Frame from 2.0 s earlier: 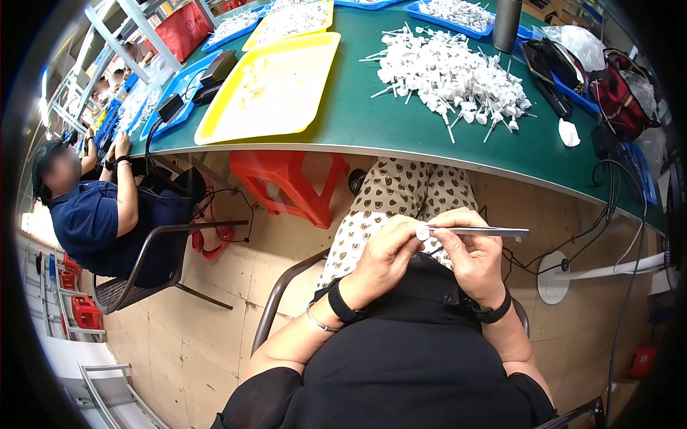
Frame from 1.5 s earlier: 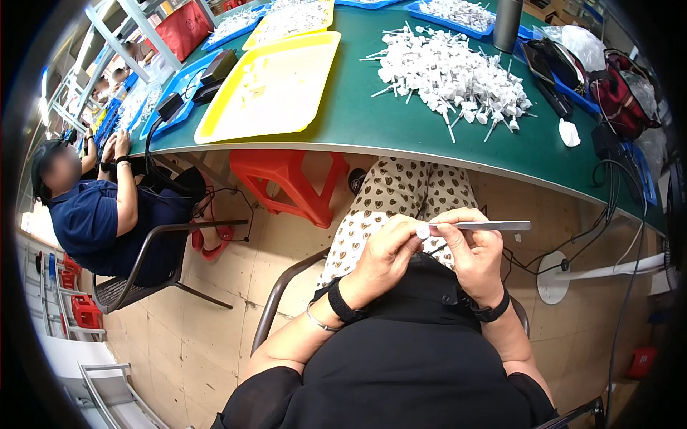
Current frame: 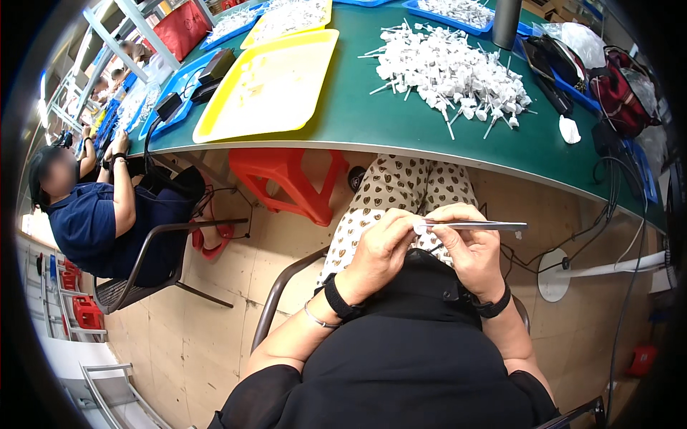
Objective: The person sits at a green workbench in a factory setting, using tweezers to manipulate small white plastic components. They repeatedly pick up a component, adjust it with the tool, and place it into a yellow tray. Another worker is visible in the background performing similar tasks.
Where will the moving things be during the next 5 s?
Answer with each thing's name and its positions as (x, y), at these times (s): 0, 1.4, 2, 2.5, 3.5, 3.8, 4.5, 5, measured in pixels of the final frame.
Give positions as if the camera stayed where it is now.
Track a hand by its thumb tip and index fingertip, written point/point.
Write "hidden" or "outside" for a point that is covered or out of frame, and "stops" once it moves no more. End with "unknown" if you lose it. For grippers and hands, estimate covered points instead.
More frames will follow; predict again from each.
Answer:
metal tweezers: (478, 225) (480, 222) (479, 225) (495, 215) (506, 209) (508, 208) (485, 221) (479, 231)
left hand: (414, 232)/(422, 223) (417, 235)/(424, 226) (419, 239)/(431, 224) (407, 229)/(421, 213) (383, 90)/(377, 88) (382, 85)/(376, 88) (414, 230)/(417, 218) (416, 236)/(420, 227)
right hand: (435, 229)/(433, 219) (439, 222)/(436, 218) (434, 234)/(436, 228) (458, 213)/(457, 205) (471, 206)/(469, 195) (472, 204)/(473, 194) (450, 222)/(450, 207) (434, 228)/(433, 221)

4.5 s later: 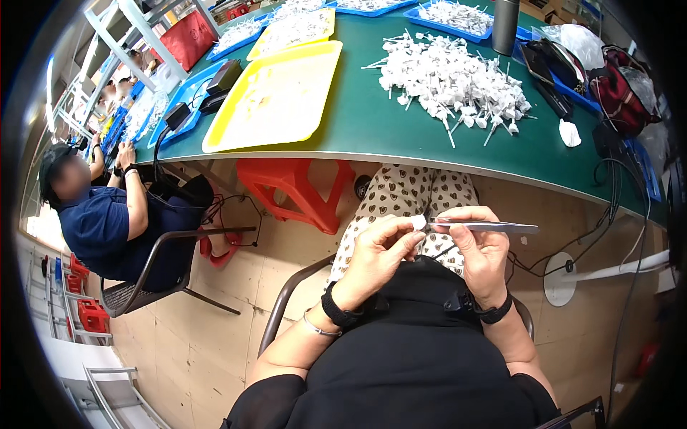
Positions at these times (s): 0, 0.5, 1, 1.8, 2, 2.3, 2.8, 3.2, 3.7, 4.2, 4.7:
metal tweezers: (485, 226) (479, 236) (479, 233) (481, 232) (479, 233) (479, 232) (476, 238) (479, 233) (477, 235) (476, 236) (472, 243)
small white plastic component: (419, 222) (423, 234) (423, 236) stops
right hand: (451, 228)/(450, 214) (436, 234)/(435, 227) (437, 232)/(435, 227) (439, 234)/(436, 228) (438, 234)/(435, 228) (439, 235)/(437, 231) (434, 236)/(434, 233) (436, 235)/(435, 227) (434, 235)/(433, 230) (432, 236)/(434, 232) (429, 241)/(431, 236)

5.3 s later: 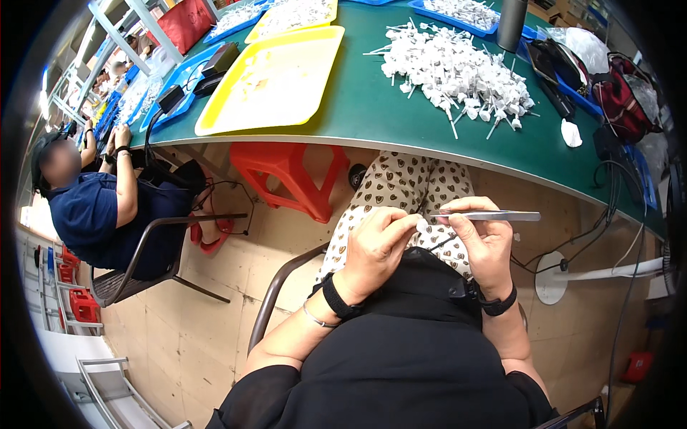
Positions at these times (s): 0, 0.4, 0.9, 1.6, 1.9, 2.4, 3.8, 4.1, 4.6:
metal tweezers: (486, 216) (482, 210) (483, 209) (475, 230) (471, 242) (475, 221) (472, 231) (471, 246) (469, 248)
right hand: (450, 217)/(447, 209) (451, 212)/(449, 203) (451, 212)/(450, 202) (431, 228)/(432, 221) (428, 230)/(430, 224) (437, 227)/(433, 220) (429, 230)/(430, 222) (428, 237)/(429, 226) (425, 238)/(430, 222)

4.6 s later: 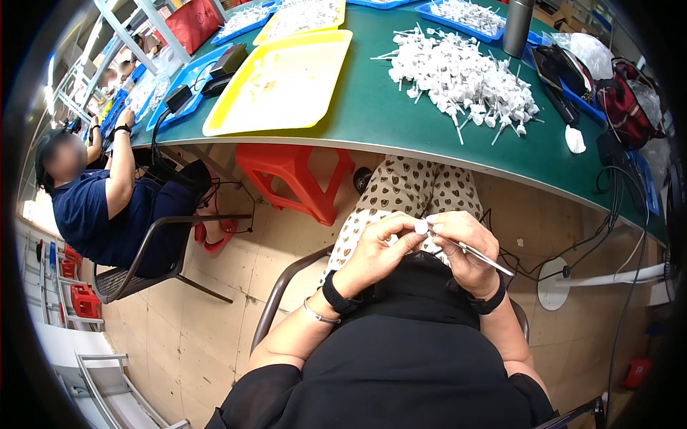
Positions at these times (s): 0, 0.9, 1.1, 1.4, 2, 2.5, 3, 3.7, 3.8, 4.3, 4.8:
metal tweezers: (473, 252) (478, 234) (478, 233) (478, 233) (475, 237) (477, 236) (476, 235) (476, 229) (476, 229) (482, 227) (496, 220)
left hand: (422, 237)/(424, 231) (419, 235)/(422, 226) (418, 236)/(422, 226) (418, 237)/(423, 227) (417, 233)/(419, 225) (413, 232)/(419, 222) (413, 233)/(421, 221) (405, 228)/(416, 214) (405, 228)/(415, 214) (406, 223)/(414, 211) (315, 70)/(301, 48)
right hand: (430, 241)/(435, 226) (437, 231)/(437, 221) (437, 230)/(437, 222) (437, 232)/(437, 224) (431, 233)/(430, 225) (434, 230)/(433, 224) (434, 232)/(434, 224) (439, 228)/(439, 221) (438, 228)/(438, 222) (447, 224)/(447, 216) (464, 215)/(464, 204)

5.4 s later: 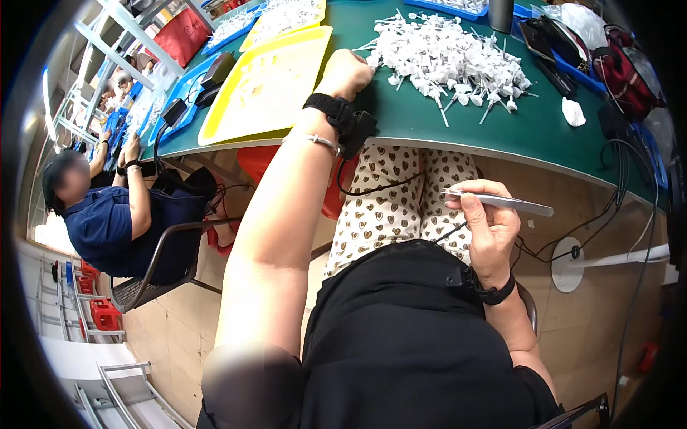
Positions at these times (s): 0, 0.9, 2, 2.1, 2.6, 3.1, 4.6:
metal tweezers: (498, 201) (471, 213) (469, 218) (469, 218) (471, 215) (468, 224) (467, 222)
small white plastic component: hidden (403, 213) (414, 220) stops
left hand: (368, 70)/(366, 71) (415, 222)/(414, 215) (412, 224)/(419, 215) stops
right hand: (464, 196)/(462, 185) (439, 216)/(437, 201) (427, 217)/(426, 212) (427, 217)/(426, 212) (429, 214)/(427, 212) (425, 220)/(425, 216) (423, 220)/(423, 216)

